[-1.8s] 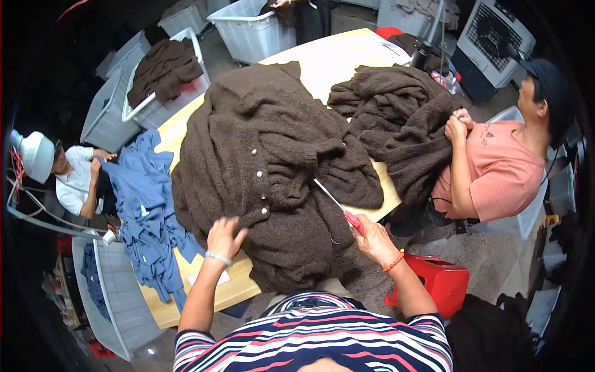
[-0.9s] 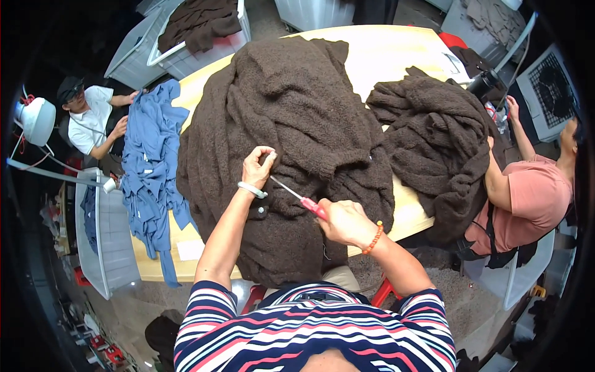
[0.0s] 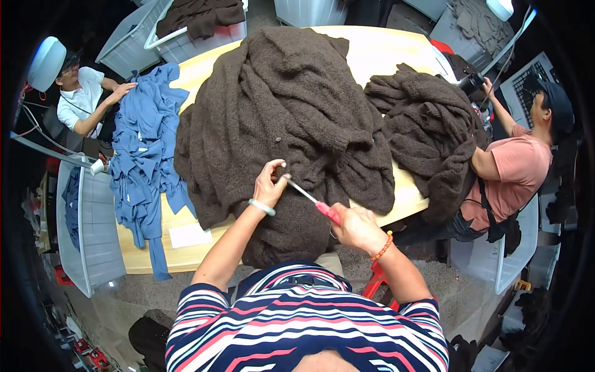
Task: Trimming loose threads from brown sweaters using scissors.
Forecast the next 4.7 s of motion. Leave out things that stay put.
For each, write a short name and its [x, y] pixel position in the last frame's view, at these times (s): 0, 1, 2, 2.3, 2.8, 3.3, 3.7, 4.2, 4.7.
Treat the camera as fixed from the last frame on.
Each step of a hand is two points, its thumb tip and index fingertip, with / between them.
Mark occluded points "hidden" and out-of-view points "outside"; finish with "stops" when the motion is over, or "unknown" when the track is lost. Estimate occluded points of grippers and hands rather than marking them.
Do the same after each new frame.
red-handled tool with long metal tip: [320, 206] [322, 234] [320, 219] [291, 214] [330, 165] [328, 174] [201, 151] [200, 161] [394, 96]
brown buttoned knit sweater: [288, 126] [281, 128] [258, 123] [254, 118] [252, 115] [268, 124] [282, 112] [274, 116] [298, 116]
left hand: [288, 176]/[281, 161] [271, 203]/[271, 191] [205, 171]/[197, 163] [204, 163]/[194, 155] [187, 104]/[179, 101] [279, 222]/[277, 219] [223, 179]/[216, 174] [276, 221]/[273, 213] [311, 210]/[315, 197]
right hand: [333, 222]/[337, 215] [336, 248]/[339, 240] [332, 234]/[334, 226] [308, 227]/[307, 216] [329, 183]/[329, 175] [332, 189]/[330, 179] [214, 173]/[225, 153] [212, 163]/[214, 161] [384, 106]/[390, 116]

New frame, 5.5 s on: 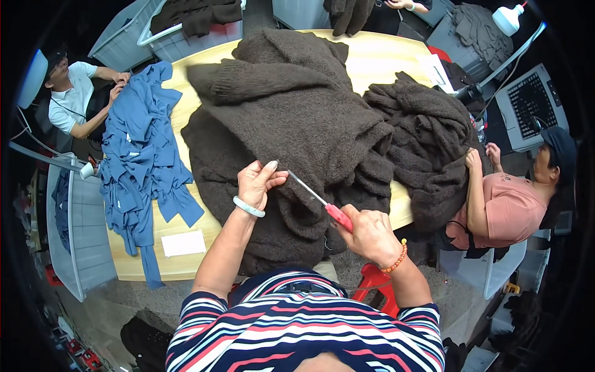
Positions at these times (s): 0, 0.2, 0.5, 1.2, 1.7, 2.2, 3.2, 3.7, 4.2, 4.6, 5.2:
red-handled tool with long metal tip: [331, 209] [326, 201] [336, 209] [342, 225] [352, 238] [338, 246] [348, 259] [377, 226] [402, 190] [419, 163] [338, 219]
brown buttoned knit sweater: [297, 126] [299, 124] [301, 123] [314, 148] [310, 154] [313, 160] [323, 177] [313, 220] [450, 140] [427, 134] [427, 134]
brown buttoned knit sweater: [349, 14] [349, 14] [349, 14] [349, 14] [349, 14] [349, 14] [349, 14] [349, 14] [349, 14] [322, 80] [312, 99]
left hand: [272, 162]/[273, 163] [273, 165]/[277, 163] [269, 164]/[272, 166] [286, 176]/[287, 183] [313, 187]/[315, 192] [305, 191]/[312, 196] [312, 245]/[311, 243] [300, 349]/[312, 353] [366, 179]/[375, 169] [303, 123]/[305, 113] [293, 176]/[293, 168]
right hand: [339, 226]/[348, 219] [332, 218]/[342, 212] [339, 225]/[349, 218] [347, 242]/[357, 235] [356, 254]/[366, 249] [344, 261]/[353, 255] [353, 273]/[359, 266] [329, 220]/[322, 201] [501, 161]/[506, 159] [417, 179]/[421, 164] [349, 233]/[345, 216]

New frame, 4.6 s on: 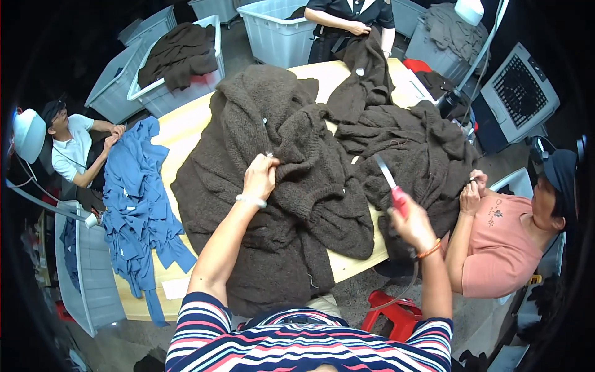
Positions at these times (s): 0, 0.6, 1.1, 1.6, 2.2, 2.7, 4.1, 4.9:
red-handled tool with long metal tip: [396, 193] [312, 260] [325, 238] [313, 225] [310, 190] [315, 184] [307, 242] [357, 216]
brown buttoned knit sweater: [279, 130] [274, 150] [274, 141] [279, 137] [278, 132] [280, 130] [285, 146] [280, 154]
left hand: [275, 170]/[275, 162] [272, 222]/[272, 214] [274, 182]/[269, 171] [279, 184]/[276, 184] [270, 148]/[267, 139] [285, 138]/[283, 135] [267, 207]/[272, 197] [256, 252]/[257, 237]
right hand: [395, 210]/[399, 193] [324, 273]/[319, 256] [329, 252]/[329, 236] [319, 241]/[323, 231] [318, 207]/[320, 197] [320, 200]/[325, 193] [319, 253]/[325, 245] [354, 229]/[361, 226]

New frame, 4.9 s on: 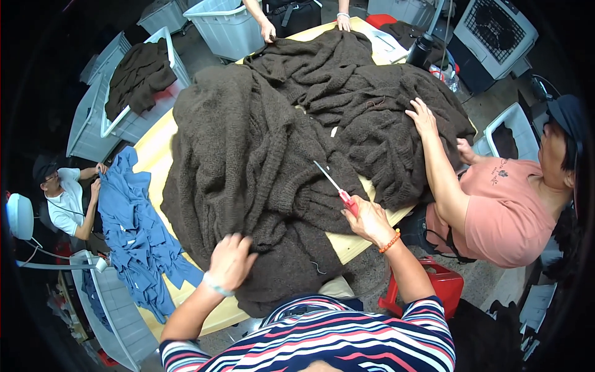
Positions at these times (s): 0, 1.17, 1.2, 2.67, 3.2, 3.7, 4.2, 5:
red-handled tool with long metal tip: [344, 195] [297, 252] [293, 261] [270, 244] [276, 243] [280, 229] [266, 234] [267, 235]
brown buttoned knit sweater: [246, 153] [235, 163] [234, 165] [239, 162] stops
left hand: [251, 259]/[247, 244] [220, 238]/[221, 231] [221, 237]/[223, 230] [221, 212]/[219, 209] [216, 209]/[207, 198] [228, 192]/[226, 187] [222, 202]/[224, 195] [221, 216]/[221, 211]
right hand: [345, 211]/[352, 205] [311, 260]/[309, 247] [308, 267]/[306, 254] [285, 255]/[289, 246] [288, 257]/[289, 244] [295, 239]/[301, 231] [280, 245]/[286, 235] [281, 249]/[285, 240]

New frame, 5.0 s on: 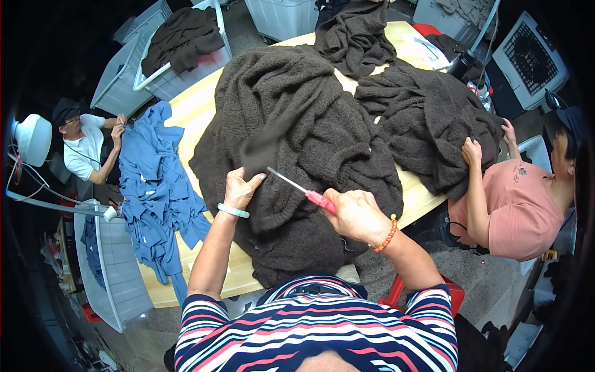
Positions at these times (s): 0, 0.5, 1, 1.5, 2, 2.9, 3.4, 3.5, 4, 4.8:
red-handled tool with long metal tip: [312, 196] [324, 182] [314, 212] [327, 228] [341, 229] [327, 203] [322, 206] [325, 199] [320, 201] [334, 201]
left hand: [261, 175]/[262, 171] [267, 136]/[264, 132] [275, 162]/[276, 158] [281, 197]/[280, 195] [274, 198]/[265, 188] [280, 170]/[280, 164] [277, 171]/[279, 165] [275, 172]/[277, 166] [276, 173]/[279, 167] [284, 180]/[285, 173]
right hand: [324, 213]/[329, 205] [333, 201]/[339, 192] [330, 219]/[335, 211] [341, 239]/[347, 231] [352, 242]/[356, 235] [340, 216]/[348, 210] [334, 221]/[339, 213] [335, 219]/[341, 210] [332, 217]/[339, 210] [344, 218]/[350, 210]

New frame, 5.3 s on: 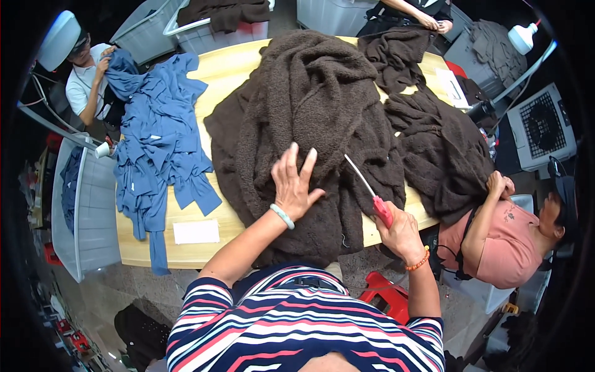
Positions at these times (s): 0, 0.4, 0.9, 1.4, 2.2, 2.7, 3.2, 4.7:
red-handled tool with long metal tip: [377, 201] [380, 202] hidden hidden [413, 175] [410, 165] [384, 176] [323, 185]
brown buttoned knit sweater: [316, 112] [317, 117] [327, 127] [443, 99] [440, 144] stops
brown buttoned knit sweater: [237, 149] [237, 149] [237, 149] [237, 149] [325, 112] [314, 104] [336, 111] [336, 111]
brown buttoned knit sweater: hidden hidden hidden hidden hidden [314, 195] [271, 166] [263, 162]
left hand: [320, 187]/[313, 150] [268, 136]/[272, 128] [311, 285]/[327, 286] [379, 243]/[385, 237] [350, 166]/[361, 145] [226, 224]/[234, 212] [285, 159]/[269, 140] [280, 143]/[279, 142]
right hand: [378, 218]/[382, 211] [378, 217]/[384, 212] [326, 174]/[325, 155] [478, 134]/[485, 124] [411, 191]/[414, 180] [410, 181]/[412, 166] [388, 193]/[387, 173] [328, 200]/[335, 193]

